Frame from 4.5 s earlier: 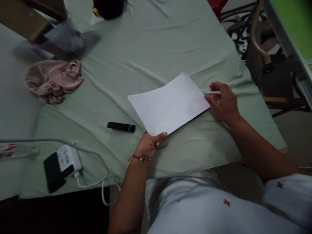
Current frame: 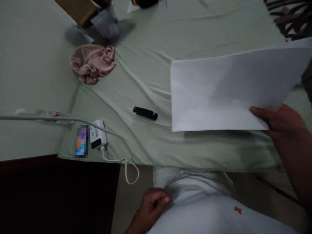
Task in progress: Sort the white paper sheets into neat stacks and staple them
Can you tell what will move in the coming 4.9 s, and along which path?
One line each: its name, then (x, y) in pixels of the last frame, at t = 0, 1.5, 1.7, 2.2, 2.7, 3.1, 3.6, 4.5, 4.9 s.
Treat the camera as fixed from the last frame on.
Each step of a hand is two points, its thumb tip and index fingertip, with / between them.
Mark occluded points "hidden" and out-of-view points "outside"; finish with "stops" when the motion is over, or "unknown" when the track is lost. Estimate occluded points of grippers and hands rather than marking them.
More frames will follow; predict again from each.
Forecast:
stack of white paper sheets: (229, 92) (206, 94) (207, 91) (202, 93) (204, 92) (198, 94) (195, 99) (199, 99) (199, 98)
left hand: (167, 198)/(165, 205) (176, 121)/(174, 130) (179, 122)/(176, 125) (184, 126)/(176, 130) (186, 130)/(177, 122) (176, 122)/(171, 123) (175, 126)/(172, 131) (172, 119)/(171, 128) (169, 118)/(172, 127)
right hand: (245, 106)/(248, 102) (243, 94)/(237, 103) (246, 93)/(239, 102) (240, 93)/(235, 101) (242, 97)/(236, 101) (233, 103)/(231, 105) (240, 96)/(236, 104) (238, 97)/(236, 102) (238, 97)/(236, 101)

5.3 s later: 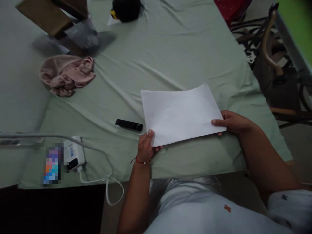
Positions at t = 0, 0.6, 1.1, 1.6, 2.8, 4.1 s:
stack of white paper sheets: (181, 116) (184, 111) (187, 122) (188, 125) (171, 115) (180, 116)
left hand: (153, 129)/(158, 140) (159, 132)/(158, 140) (162, 140)/(158, 151) (150, 142)/(149, 142) (136, 143)/(135, 122) (157, 121)/(156, 124)
right hand: (209, 124)/(214, 128) (209, 123)/(209, 127) (212, 136)/(212, 137) (206, 145)/(209, 149) (182, 135)/(186, 137) (207, 99)/(209, 100)

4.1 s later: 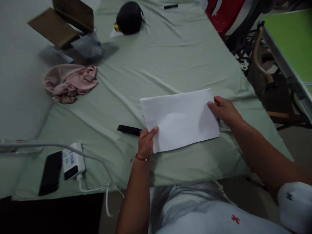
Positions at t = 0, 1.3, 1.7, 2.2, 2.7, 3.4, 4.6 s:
stack of white paper sheets: (180, 120) (180, 118) (181, 117) (182, 117) (182, 117) (184, 112) (183, 104)
left hand: (158, 126)/(157, 128) (153, 125)/(156, 128) (153, 124)/(156, 124) (154, 124)/(156, 124) (154, 124)/(157, 124) (157, 126)/(156, 123) (156, 130)/(148, 118)
right hand: (206, 104)/(207, 105) (205, 97)/(211, 105) (209, 95)/(213, 103) (209, 95)/(214, 104) (209, 95)/(213, 103) (212, 94)/(212, 102) (206, 99)/(204, 97)

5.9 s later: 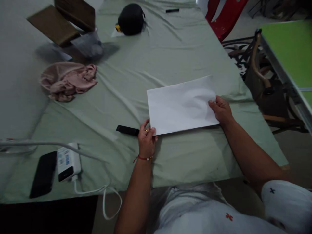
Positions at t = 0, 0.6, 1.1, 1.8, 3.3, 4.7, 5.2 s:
stack of white paper sheets: (183, 107) (178, 112) (178, 113) (175, 113) (175, 112) (179, 108) (172, 106)
left hand: (156, 126)/(149, 120) (155, 122)/(157, 127) (156, 123)/(157, 128) (163, 128)/(160, 127) (162, 134)/(156, 128) (163, 131)/(159, 143) (160, 129)/(156, 141)
right hand: (208, 100)/(205, 99) (205, 104)/(208, 108) (174, 141)/(169, 125) (169, 138)/(163, 128) (201, 109)/(211, 97) (206, 119)/(207, 119) (209, 114)/(209, 121)

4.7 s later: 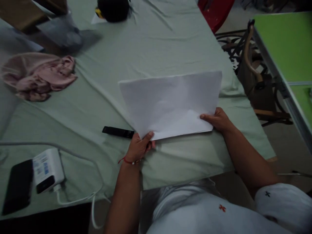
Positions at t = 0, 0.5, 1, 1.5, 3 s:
stack of white paper sheets: (172, 106) (163, 103) (163, 102) (170, 107) (182, 117)
left hand: (155, 131)/(151, 144) (152, 129)/(148, 142) (151, 129)/(146, 140) (153, 133)/(149, 140) unknown
right hand: (200, 117)/(201, 116) (203, 112)/(203, 118) (203, 113)/(207, 120) (205, 112)/(201, 107) (199, 115)/(201, 118)

